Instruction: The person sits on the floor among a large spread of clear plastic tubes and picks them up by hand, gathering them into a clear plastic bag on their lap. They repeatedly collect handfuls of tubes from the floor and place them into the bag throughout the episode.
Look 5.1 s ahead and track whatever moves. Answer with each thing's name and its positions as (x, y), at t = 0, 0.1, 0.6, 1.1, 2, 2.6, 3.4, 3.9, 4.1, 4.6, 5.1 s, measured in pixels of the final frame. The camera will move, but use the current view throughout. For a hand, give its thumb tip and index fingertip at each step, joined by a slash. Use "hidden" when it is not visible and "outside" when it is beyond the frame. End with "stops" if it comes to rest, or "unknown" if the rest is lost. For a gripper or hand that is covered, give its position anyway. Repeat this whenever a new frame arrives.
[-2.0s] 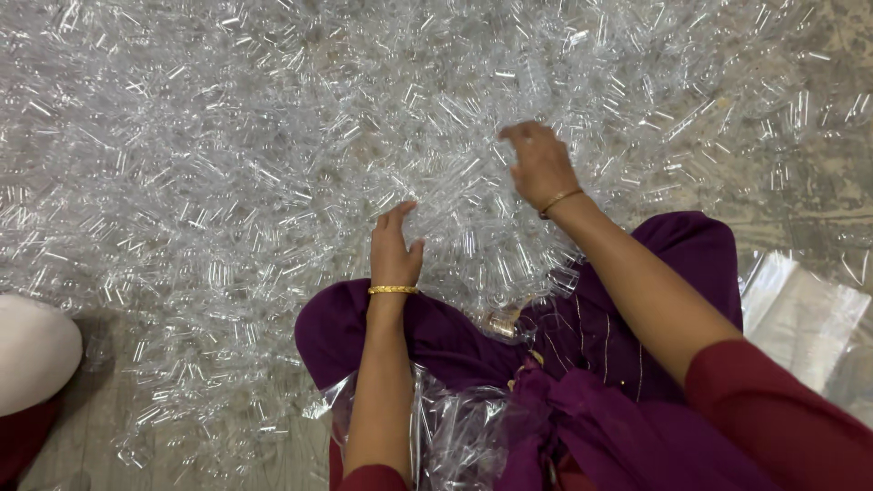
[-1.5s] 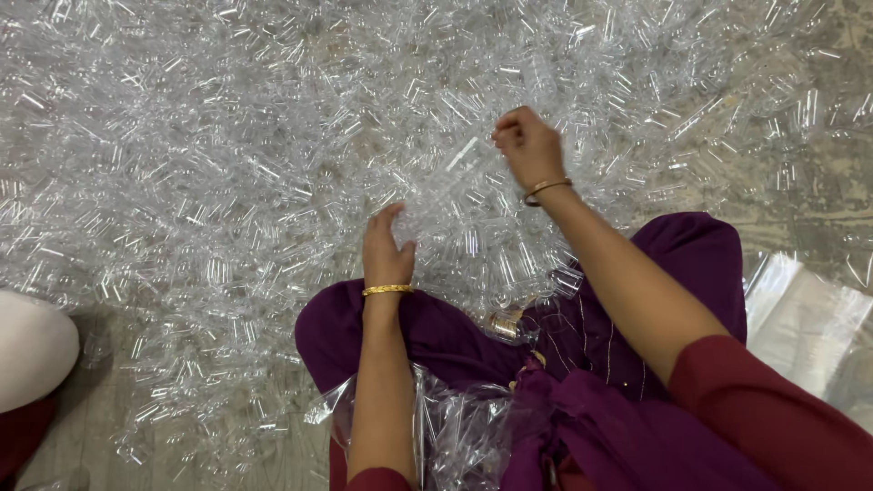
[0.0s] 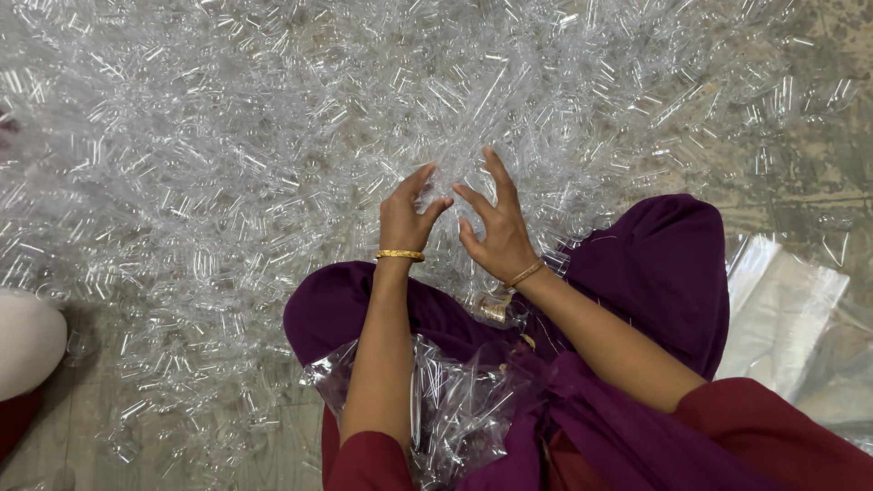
clear plastic bag: (434, 406) (434, 406) (434, 406) (434, 406) (434, 406) (434, 406) (381, 281) (399, 93) (416, 129) (471, 160) (485, 190)
stack of clear plastic tubes: (467, 130) (468, 133) (478, 136) (459, 123) (515, 112) (589, 68) (538, 160) (465, 172) (457, 199) (438, 195) (408, 210)
left hand: (452, 202)/(431, 164) (452, 203)/(431, 166) (450, 209)/(433, 169) (437, 200)/(415, 163) (453, 200)/(441, 154) (540, 395)/(584, 380) (407, 188)/(406, 184) (576, 161)/(571, 136) (601, 186)/(613, 172) (643, 183)/(659, 174) (714, 169)/(708, 167)
right hand: (465, 222)/(457, 187) (465, 224)/(459, 182) (485, 193)/(507, 134) (549, 125)/(545, 105) (629, 88)/(636, 61) (558, 174)/(586, 131) (631, 190)/(624, 144) (553, 226)/(539, 199) (548, 232)/(538, 215) (506, 236)/(494, 207) (482, 236)/(461, 217)

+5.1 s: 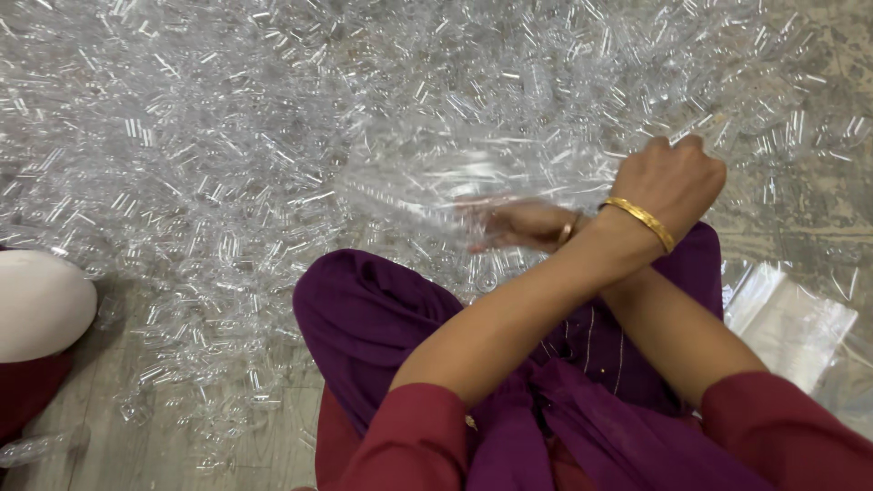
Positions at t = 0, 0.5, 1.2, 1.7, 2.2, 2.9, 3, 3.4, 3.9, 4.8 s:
clear plastic bag: (480, 188) (505, 208) (514, 243) (495, 256) (491, 271) (478, 262) stops
stack of clear plastic tubes: (412, 207) (405, 223) (426, 270) (422, 282) stops
stack of clear plastic tubes: hidden hidden hidden hidden hidden (431, 143) (435, 147) (469, 168) (460, 164) (477, 162)
left hand: (695, 179)/(692, 177) (737, 207)/(733, 207) (416, 186)/(401, 141) (437, 128)/(428, 97) (444, 209)/(447, 152) (440, 156)/(425, 121) (434, 164)/(433, 127) (479, 186)/(461, 145) (462, 188)/(449, 147) (466, 195)/(458, 157)
right hand: (477, 234)/(460, 216) (454, 254)/(449, 236) (454, 278)/(447, 257) (445, 271)/(439, 259) (639, 199)/(641, 183) (559, 171)/(551, 150) (557, 170)/(548, 153) (599, 122)/(594, 112) (555, 150)/(545, 138) (520, 136)/(512, 132)

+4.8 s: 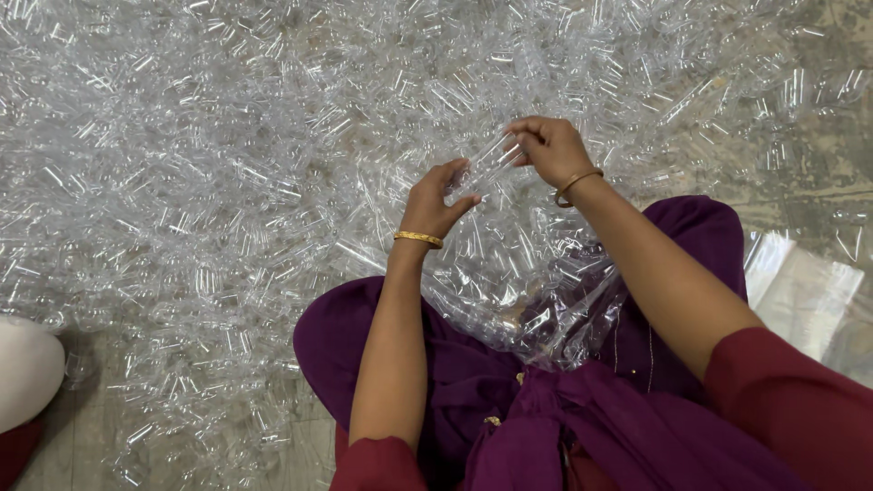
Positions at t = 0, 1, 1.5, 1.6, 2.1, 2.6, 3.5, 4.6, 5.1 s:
stack of clear plastic tubes: (484, 164) (475, 162) (487, 158) (484, 155) (446, 126) (488, 100) (422, 88) (467, 99) (484, 102)
left hand: (477, 202)/(464, 162) (460, 200)/(443, 163) (462, 218)/(458, 167) (457, 214)/(452, 164) (421, 194)/(411, 149) (446, 184)/(440, 136) (459, 168)/(433, 127) (471, 189)/(445, 126) (473, 196)/(456, 132)
right hand: (527, 131)/(518, 127) (530, 175)/(528, 158) (537, 135)/(529, 123) (549, 116)/(540, 104) (543, 60)/(525, 33) (564, 31)/(548, 19) (481, 176)/(483, 153) (485, 201)/(472, 159) (501, 155)/(517, 83)

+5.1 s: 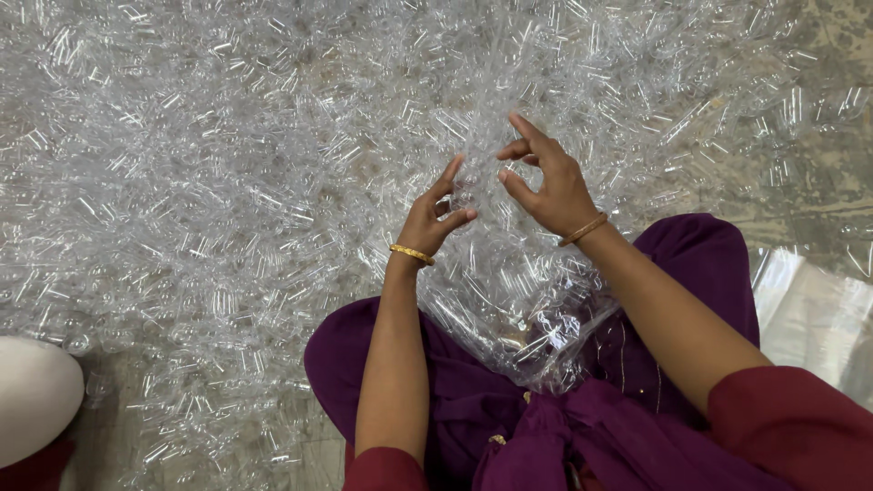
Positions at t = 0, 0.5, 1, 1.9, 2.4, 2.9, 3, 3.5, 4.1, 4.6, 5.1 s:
clear plastic bag: (505, 303) (505, 303) (505, 303) (509, 273) (450, 266) (485, 276) (480, 271) (469, 282) (474, 281) (459, 292) (470, 293)
stack of clear plastic tubes: (484, 130) (492, 126) (611, 141) (470, 296) (414, 274) (415, 287) (415, 287) (415, 287) hidden hidden hidden
stack of clear plastic tubes: hidden hidden hidden hidden hidden hidden hidden hidden hidden (437, 178) (471, 208)
left hand: (477, 217)/(460, 157) (474, 220)/(460, 162) (594, 231)/(552, 163) (683, 307)/(719, 250) (601, 249)/(617, 213) (480, 213)/(485, 179) (491, 205)/(492, 169) (455, 269)/(449, 219) (491, 181)/(479, 131) (464, 181)/(429, 166) (480, 227)/(467, 191)
right hand: (503, 178)/(515, 112) (543, 111)/(560, 51) (600, 228)/(621, 165) (521, 315)/(503, 284) (457, 304)/(439, 273) (617, 259)/(635, 216) (589, 262)/(604, 223) (597, 286)/(570, 269) (510, 229)/(521, 160) (505, 306)/(497, 293) (584, 194)/(580, 181)

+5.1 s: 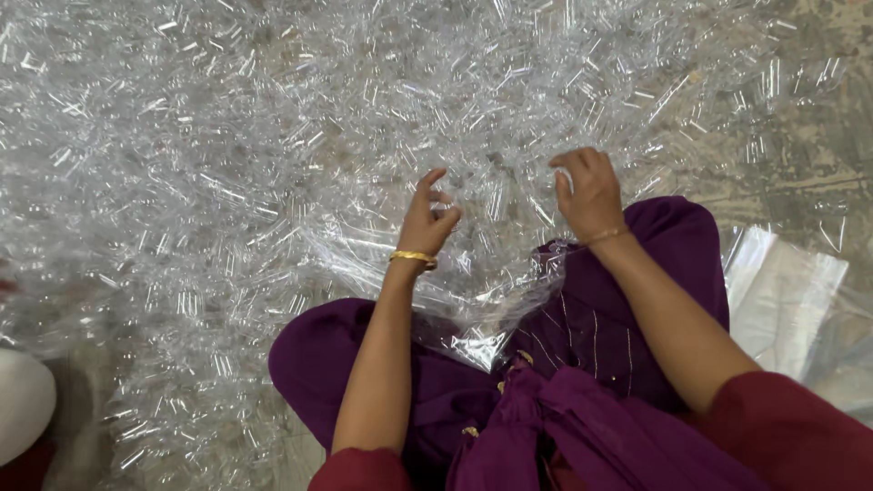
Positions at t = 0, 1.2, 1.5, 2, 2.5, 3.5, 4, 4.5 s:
stack of clear plastic tubes: (445, 195) (505, 202) (518, 199) (533, 204) (519, 202) (520, 179) (524, 169) (503, 173)
left hand: (454, 215)/(440, 178) (506, 229)/(498, 185) (507, 238)/(505, 190) (501, 242)/(507, 192) (498, 235)/(494, 191) (476, 224)/(476, 182) (476, 221)/(474, 178) (458, 221)/(454, 177)
right hand: (557, 178)/(553, 165) (563, 179)/(580, 143) (551, 183)/(542, 175) (581, 197)/(590, 176) (616, 177)/(621, 156) (589, 160)/(586, 145) (585, 158)/(590, 140) (543, 173)/(547, 154)

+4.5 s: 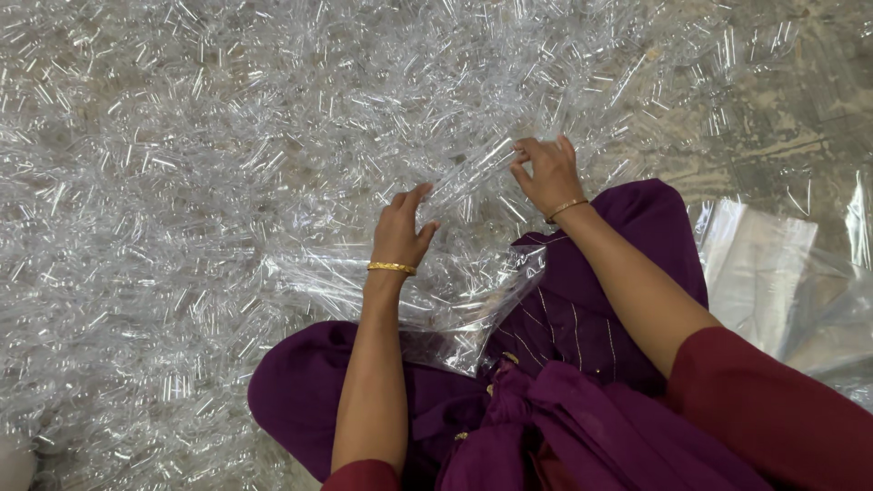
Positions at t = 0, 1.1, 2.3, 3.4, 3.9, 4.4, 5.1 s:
clear plastic bag: (420, 295) (420, 295) (420, 295) (434, 276) (414, 262) (404, 258) (406, 264)
stack of clear plastic tubes: (475, 175) (476, 165) (507, 109) (484, 285) (371, 245) (345, 252) (345, 252)
left hand: (437, 227)/(427, 184) (435, 222)/(426, 180) (471, 213)/(458, 165) (545, 248)/(572, 203) (564, 243)/(594, 198) (439, 214)/(432, 217) (386, 184)/(361, 152)
right hand: (516, 168)/(517, 149) (598, 94)/(601, 70) (534, 192)/(531, 155) (580, 277)/(580, 253) (459, 244)/(442, 226) (581, 121)/(580, 103) (413, 140)/(401, 136)

